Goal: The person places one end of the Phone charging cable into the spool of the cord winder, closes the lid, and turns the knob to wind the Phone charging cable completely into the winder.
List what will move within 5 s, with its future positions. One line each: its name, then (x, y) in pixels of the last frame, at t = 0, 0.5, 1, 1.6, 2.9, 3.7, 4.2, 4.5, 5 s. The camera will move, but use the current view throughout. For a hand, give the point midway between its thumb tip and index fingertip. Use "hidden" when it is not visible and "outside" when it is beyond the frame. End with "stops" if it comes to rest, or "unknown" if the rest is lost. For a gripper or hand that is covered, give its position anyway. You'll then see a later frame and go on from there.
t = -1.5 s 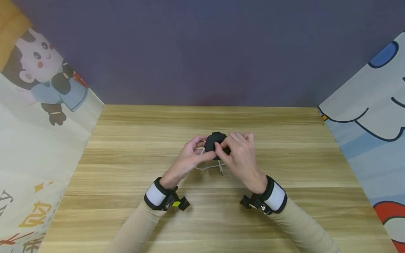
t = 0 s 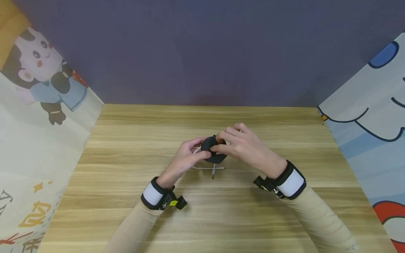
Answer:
white phone charging cable: (211, 168) (208, 173) (209, 173) (207, 167) (210, 164) (209, 161) (206, 160) (204, 162) (202, 166)

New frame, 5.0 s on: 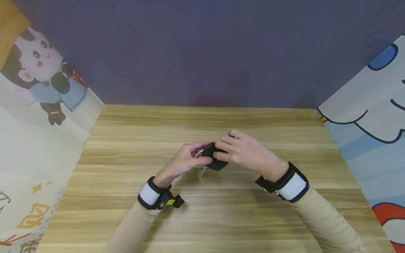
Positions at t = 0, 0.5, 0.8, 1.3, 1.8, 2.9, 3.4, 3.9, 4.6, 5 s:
black round cord winder: (215, 156) (215, 156) (215, 154) (216, 153) (217, 151) (217, 148) (218, 147) (218, 148) (213, 147) (214, 150)
white phone charging cable: (202, 167) (200, 156) (200, 156) (202, 156) (201, 155) (203, 155) (204, 155) (204, 155) (199, 150) (198, 150)

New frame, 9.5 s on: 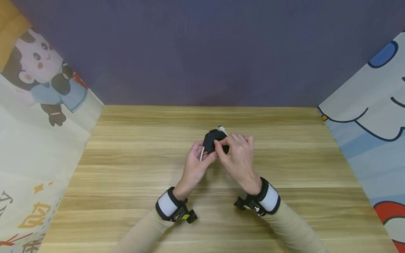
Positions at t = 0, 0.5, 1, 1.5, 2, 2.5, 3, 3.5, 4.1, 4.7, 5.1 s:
black round cord winder: (216, 142) (216, 142) (216, 143) (214, 143) (214, 148) (215, 150) (216, 153) (216, 151) (215, 150) stops

